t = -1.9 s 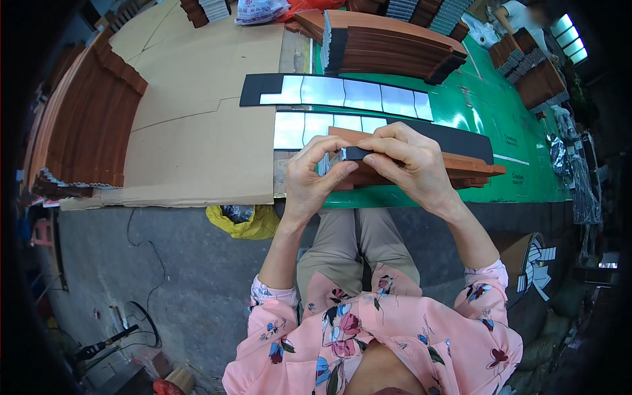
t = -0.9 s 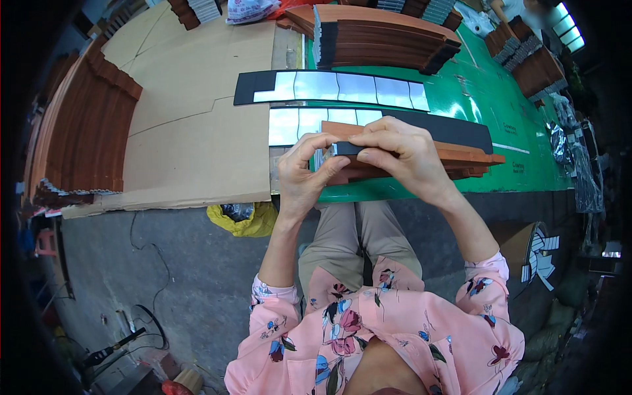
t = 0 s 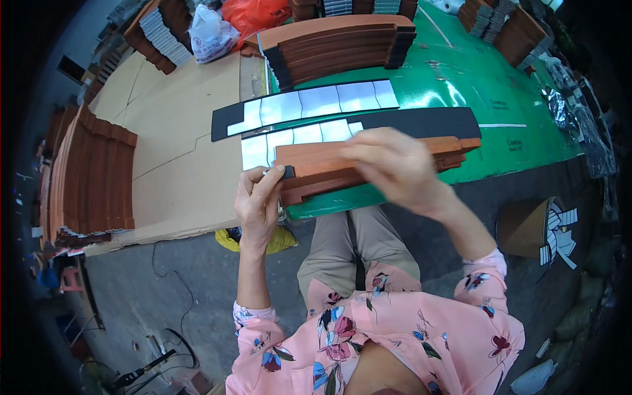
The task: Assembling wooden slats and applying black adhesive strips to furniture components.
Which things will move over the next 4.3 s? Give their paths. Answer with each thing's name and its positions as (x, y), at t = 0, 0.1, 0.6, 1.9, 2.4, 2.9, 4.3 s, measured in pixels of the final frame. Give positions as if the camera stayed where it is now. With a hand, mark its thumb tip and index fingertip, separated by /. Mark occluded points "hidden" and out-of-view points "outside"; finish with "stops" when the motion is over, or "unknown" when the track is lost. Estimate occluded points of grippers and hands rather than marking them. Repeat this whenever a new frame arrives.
reddish-brown wooden slat: (380, 158) (367, 166) (364, 174) (364, 174) (364, 174) (364, 174) (363, 168)
black adhesive strip: hidden hidden hidden (236, 114) (284, 148) (431, 215) (460, 144)
left hand: (279, 183)/(279, 170) (274, 190)/(275, 176) (241, 190)/(240, 166) (243, 143)/(238, 136) (257, 169)/(249, 153) (413, 227)/(416, 209) (447, 151)/(453, 114)
right hand: (360, 164)/(353, 152) (403, 132)/(399, 123) (352, 103)/(359, 102) (246, 109)/(245, 111) (320, 149)/(306, 135) (444, 224)/(442, 207) (470, 150)/(465, 137)

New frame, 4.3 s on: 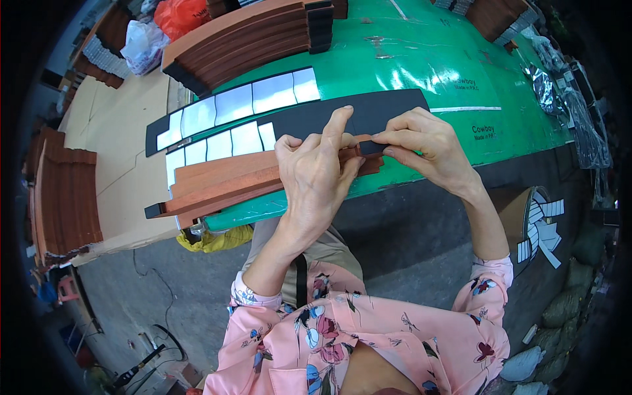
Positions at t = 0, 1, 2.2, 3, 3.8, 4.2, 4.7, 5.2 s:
reddish-brown wooden slat: (269, 178) (266, 180) (265, 177) (251, 172) (241, 13) (242, 14) (236, 13) (236, 13)
short black adhesive strip: (154, 210) (152, 211) (151, 213) (153, 205) (177, 65) (180, 64) (170, 63) (170, 63)
black adhesive strip: (372, 147) (367, 150) (386, 140) (388, 142) (331, 3) (332, 1) outside hidden
left hand: (355, 157)/(351, 111) (353, 158)/(349, 111) (357, 159)/(371, 144) (124, 224)/(143, 197) (168, 63)/(170, 57) (170, 62)/(172, 58) (131, 100)/(131, 90) (173, 154)/(168, 146)
right hand: (390, 154)/(380, 138) (386, 154)/(376, 138) (393, 156)/(381, 141) (413, 119)/(398, 120) outside outside outside (175, 138)/(172, 133)

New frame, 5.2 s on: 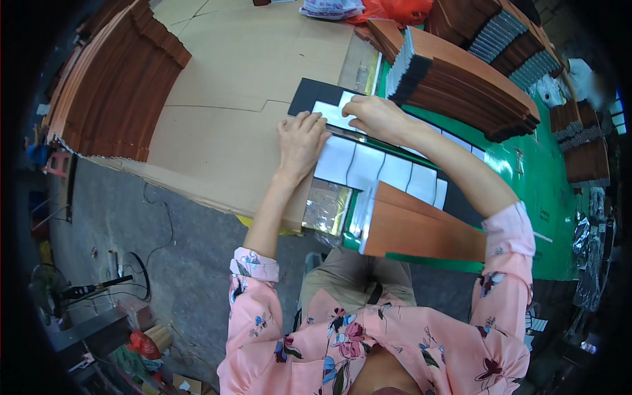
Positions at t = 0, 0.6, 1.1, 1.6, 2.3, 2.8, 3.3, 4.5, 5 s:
reddish-brown wooden slat: (439, 236) (439, 236) (439, 236) (454, 241) (460, 242) (446, 224) (490, 266) (467, 247) (466, 246)
black adhesive strip: hidden hidden (375, 110) (529, 250) (529, 263) (532, 266) (496, 301) (516, 256) (516, 256)
left hand: (325, 134)/(322, 121) (330, 134)/(324, 120) (320, 126)/(319, 108) (392, 242)/(415, 227) (365, 213)/(368, 191) (389, 220)/(396, 193) (491, 307)/(499, 295) (500, 258)/(526, 241) (501, 257)/(526, 238)
right hand: (352, 125)/(349, 116) (331, 105)/(331, 100) (385, 112)/(384, 115) (532, 251)/(528, 246) (531, 265)/(529, 259) (532, 269)/(532, 261) (498, 306)/(502, 306) (516, 264)/(522, 256) unknown

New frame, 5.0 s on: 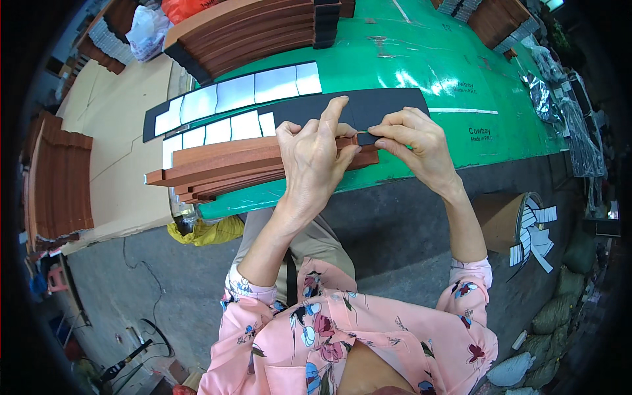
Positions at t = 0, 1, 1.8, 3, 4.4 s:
reddish-brown wooden slat: (255, 158) (258, 158) (256, 159) (266, 154) (302, 195)
left hand: (352, 147)/(348, 101) (356, 147)/(356, 134) (354, 146)/(355, 135) (366, 155)/(368, 142) (201, 175)/(201, 166)

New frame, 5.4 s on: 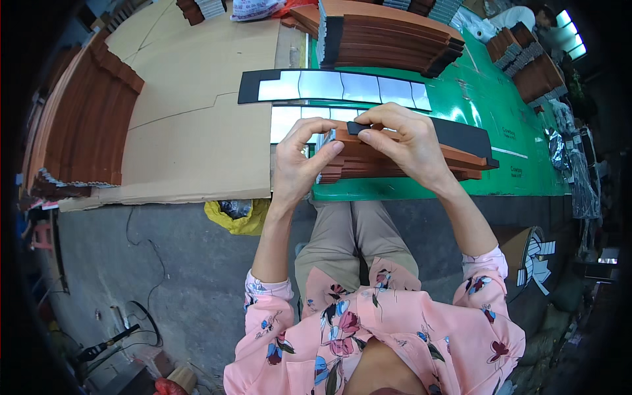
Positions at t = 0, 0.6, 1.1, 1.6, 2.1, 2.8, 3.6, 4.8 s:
reddish-brown wooden slat: (439, 152) (436, 153) (434, 152) (434, 152) (435, 151) (422, 147) (403, 10) (394, 9)
black adhesive strip: (492, 163) (485, 156) (483, 156) (484, 156) (487, 160) (501, 163) (470, 40) hidden
short black adhesive strip: (357, 128) (347, 134) (345, 135) (346, 135) (347, 133) (336, 130) (318, 9) hidden
left hand: (340, 147)/(334, 128) (342, 146)/(338, 131) (343, 146)/(338, 132) (341, 147)/(336, 132) (341, 144)/(336, 126) (311, 130)/(309, 128) outside (322, 181)/(319, 154)
right hand: (365, 134)/(362, 121) (356, 142)/(354, 125) (357, 142)/(354, 127) (355, 142)/(354, 129) (366, 147)/(363, 131) (510, 148)/(498, 149) (475, 37)/(471, 36) (474, 183)/(477, 157)

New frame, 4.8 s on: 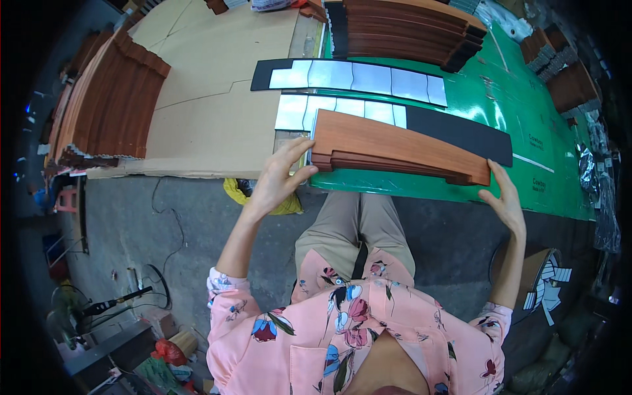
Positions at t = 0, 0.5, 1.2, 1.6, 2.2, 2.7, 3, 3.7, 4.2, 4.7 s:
reddish-brown wooden slat: (405, 146) (403, 155) (409, 157) (398, 158) (398, 158) (398, 158) (398, 158) (398, 158) (398, 158) (393, 154)
black adhesive strip: hidden hidden hidden hidden (288, 67) (293, 60) (287, 69) (403, 195) (454, 210) (494, 160)
left hand: (313, 169)/(313, 143) (301, 161)/(297, 142) (287, 157)/(285, 133) (277, 121)/(277, 110) (297, 100)/(288, 88) (294, 96)/(289, 86) (271, 88)/(266, 76) (390, 205)/(394, 190) (432, 223)/(452, 202) (469, 167)/(487, 134)
right hand: (482, 190)/(489, 162) (497, 173)/(497, 162) (520, 156)/(513, 140) (374, 70)/(372, 69) (294, 75)/(293, 68) (302, 61)/(302, 61) (298, 68)/(296, 68) (427, 209)/(424, 197) (463, 225)/(466, 210) (498, 171)/(500, 158)

